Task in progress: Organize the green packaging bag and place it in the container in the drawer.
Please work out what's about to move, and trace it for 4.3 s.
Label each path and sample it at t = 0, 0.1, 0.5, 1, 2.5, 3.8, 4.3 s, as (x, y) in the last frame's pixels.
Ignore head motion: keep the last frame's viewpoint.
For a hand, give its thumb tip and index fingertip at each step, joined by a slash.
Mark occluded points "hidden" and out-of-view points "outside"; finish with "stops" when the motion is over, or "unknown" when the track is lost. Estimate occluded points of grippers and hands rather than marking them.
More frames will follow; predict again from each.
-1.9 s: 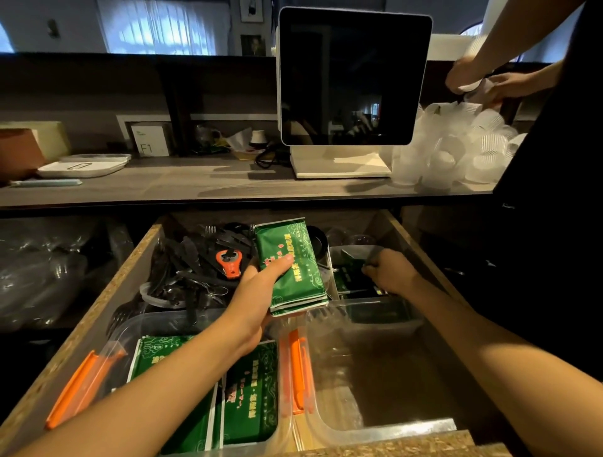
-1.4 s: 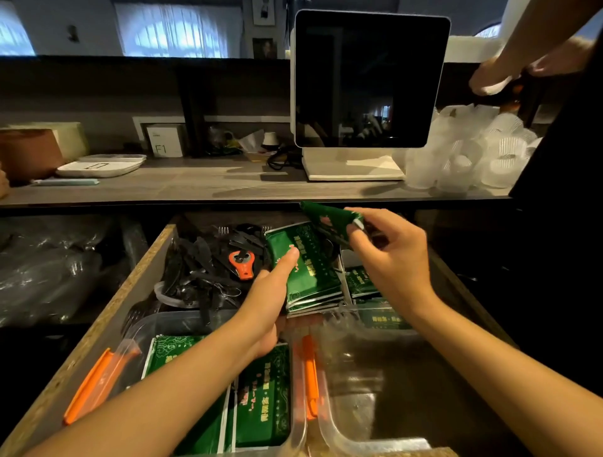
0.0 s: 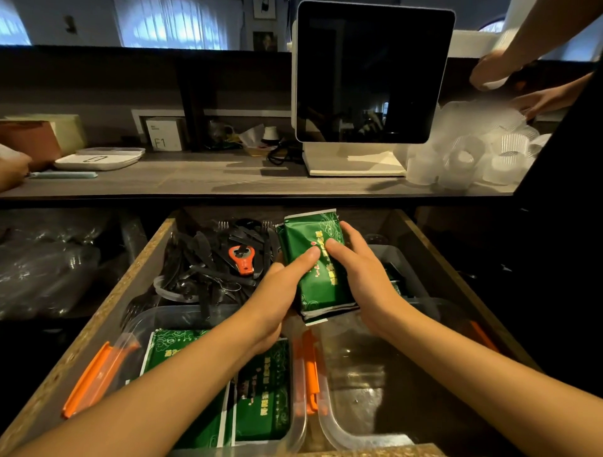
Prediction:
stack of green packets: (318, 265) (316, 265) (299, 258) (303, 259) (315, 271) (254, 373) (257, 371)
left hand: (324, 252)/(323, 262) (328, 257)/(321, 262) (306, 246)/(301, 250) (311, 248)/(305, 252) (313, 250)/(330, 266) (254, 339)/(241, 314) (252, 330)/(244, 305)
right hand: (325, 242)/(334, 220) (322, 238)/(317, 224) (363, 279)/(363, 254) (365, 294)/(361, 292) (323, 222)/(330, 212) (259, 346)/(267, 303) (271, 294)/(271, 303)

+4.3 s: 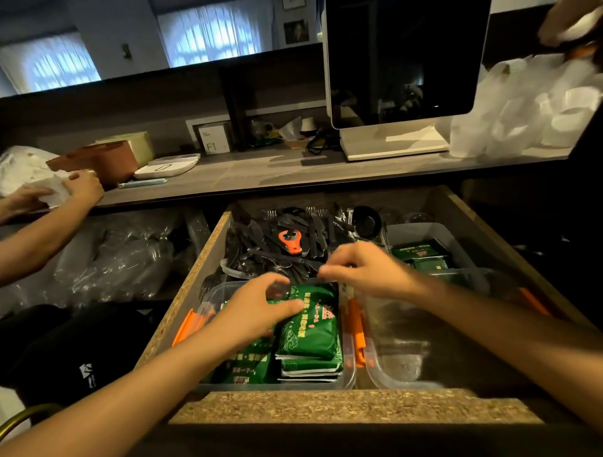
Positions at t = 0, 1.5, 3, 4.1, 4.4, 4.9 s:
stack of green packets: hidden (426, 210) (360, 232) (370, 222) (383, 217) (356, 224)
left hand: (303, 298)/(295, 278) (389, 206)/(389, 202) (367, 215)/(379, 225) (385, 220)/(364, 225) (385, 196)/(384, 210) (369, 214)/(389, 219)
right hand: (317, 267)/(318, 276) (424, 192)/(422, 191) (428, 220)/(431, 223) (390, 197)/(387, 201) (395, 197)/(389, 191) (365, 224)/(352, 212)

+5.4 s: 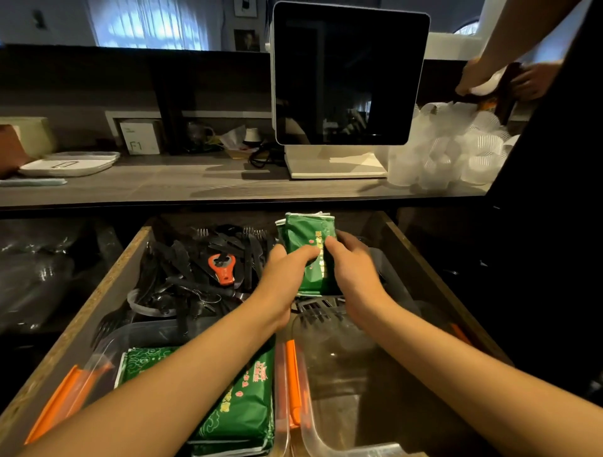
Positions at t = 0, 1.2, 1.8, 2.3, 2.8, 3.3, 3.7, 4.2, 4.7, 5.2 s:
stack of green packets: (309, 253) (292, 247) (298, 253) (294, 255) (310, 259) (292, 254) (293, 254) (296, 256) (295, 260) (300, 265)
green packet: hidden (348, 287) (356, 229) (339, 223) hidden hidden hidden hidden hidden hidden
handful of green packets: hidden hidden (359, 291) (359, 291) (359, 291) (359, 291) (353, 287) (361, 258) (371, 218) (338, 253)
left hand: (331, 235)/(307, 238) (297, 225)/(284, 233) (301, 228)/(276, 233) (285, 232)/(265, 237) (321, 243)/(302, 248) (289, 222)/(277, 233) (284, 229)/(278, 236) (288, 230)/(281, 238) (286, 231)/(272, 240) (300, 227)/(280, 242)
right hand: (328, 239)/(318, 237) (355, 292)/(354, 282) (362, 222)/(353, 214) (354, 219)/(349, 209) (324, 245)/(310, 245) (356, 254)/(355, 257) (347, 299)/(356, 292) (361, 264)/(362, 261) (377, 211)/(369, 207) (329, 249)/(319, 248)

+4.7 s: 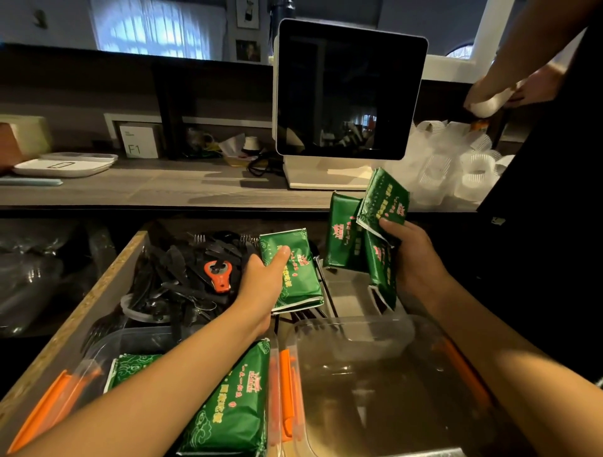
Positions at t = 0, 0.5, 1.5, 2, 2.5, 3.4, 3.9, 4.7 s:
stack of green packets: (292, 269) (297, 274) (296, 260) (340, 294) (320, 254) (126, 303) (116, 330) (142, 359)
handful of green packets: (369, 231) (336, 264) hidden hidden hidden hidden hidden hidden
left hand: (285, 240)/(269, 249) (299, 237)/(278, 251) (293, 241)/(273, 248) (353, 271)/(322, 262) (327, 221)/(319, 228) (83, 278)/(96, 281) (81, 293)/(115, 315) (133, 331)/(105, 347)
right hand: (375, 224)/(367, 219) (327, 260)/(317, 259) (351, 235)/(338, 232) (355, 231)/(354, 226) (333, 233)/(315, 228) (149, 296)/(143, 294) (113, 300)/(154, 298) (168, 338)/(182, 331)

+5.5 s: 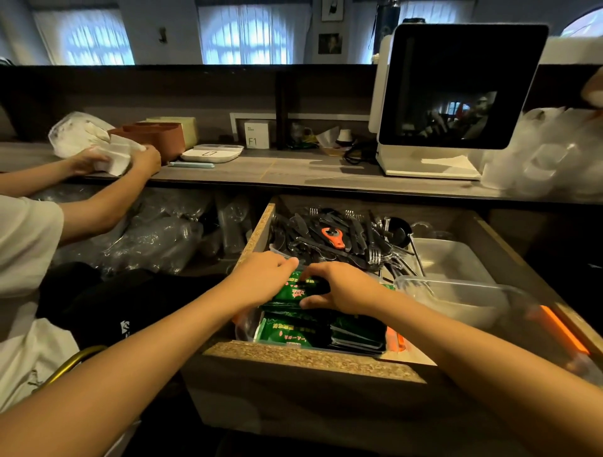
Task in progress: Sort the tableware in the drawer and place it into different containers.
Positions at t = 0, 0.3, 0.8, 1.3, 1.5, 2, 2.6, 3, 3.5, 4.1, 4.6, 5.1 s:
stack of green packets: (294, 290) (300, 278) stops
bundle of metal cutlery: hidden hidden (403, 264) (403, 264) (411, 259) (387, 248) (388, 251) (388, 252) (369, 248) (379, 233) (397, 234) (388, 252)
orange bottle opener: (333, 236) (333, 236) (333, 236) (333, 236) (333, 236) (333, 236) (333, 236) (333, 236) (333, 236) (353, 228) (376, 227) (376, 238)
left hand: (295, 254)/(283, 281) (308, 226)/(308, 246) (412, 204)/(426, 220) (402, 228)/(415, 241) (405, 224)/(411, 237) (354, 203)/(356, 218) (352, 206)/(355, 223) (346, 203)/(348, 216) (309, 201)/(320, 212) (320, 201)/(327, 211) (336, 202)/(342, 219) (356, 208)/(356, 227)
right hand: (299, 302)/(299, 275) (340, 225)/(332, 222) (431, 235)/(432, 244) (418, 261)/(414, 270) (422, 259)/(421, 265) (388, 224)/(392, 242) (368, 240)/(388, 254) (368, 229)/(385, 246) (345, 216)/(362, 234) (353, 223)/(365, 222) (378, 225)/(380, 229) (378, 232)/(373, 239)

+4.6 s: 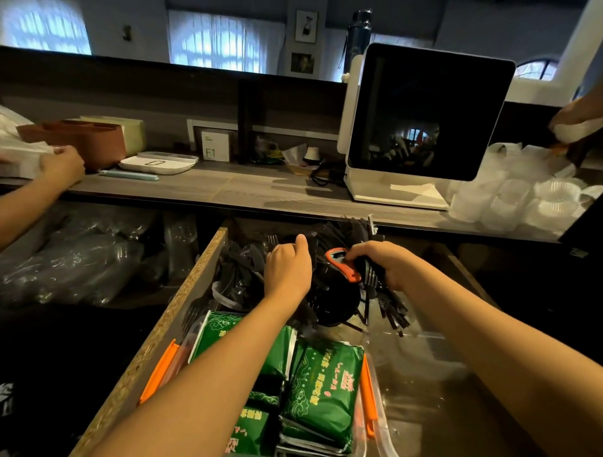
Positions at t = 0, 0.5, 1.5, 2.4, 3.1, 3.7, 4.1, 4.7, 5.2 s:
bundle of metal cutlery: (366, 271) (356, 293) (346, 275) (419, 252) (408, 266) (388, 276) (382, 276) (367, 265) (380, 286)
orange bottle opener: (342, 264) (344, 279) (340, 271) (403, 260) (402, 277) (390, 274) (384, 272) (372, 263) (389, 277)
left hand: (296, 233)/(303, 251) (320, 242)/(320, 262) (329, 263)/(329, 248) (364, 253)/(376, 254) (392, 262)/(411, 285) (413, 290)/(411, 315) (414, 301)/(413, 312) (396, 292)/(395, 297) (407, 318)/(408, 320)
right hand: (345, 261)/(347, 264) (344, 270)/(339, 279) (332, 264)/(327, 269) (402, 249)/(404, 248) (390, 260)/(389, 259) (384, 251)/(370, 263) (387, 245)/(367, 265) (417, 229)/(419, 230) (377, 259)/(382, 255)

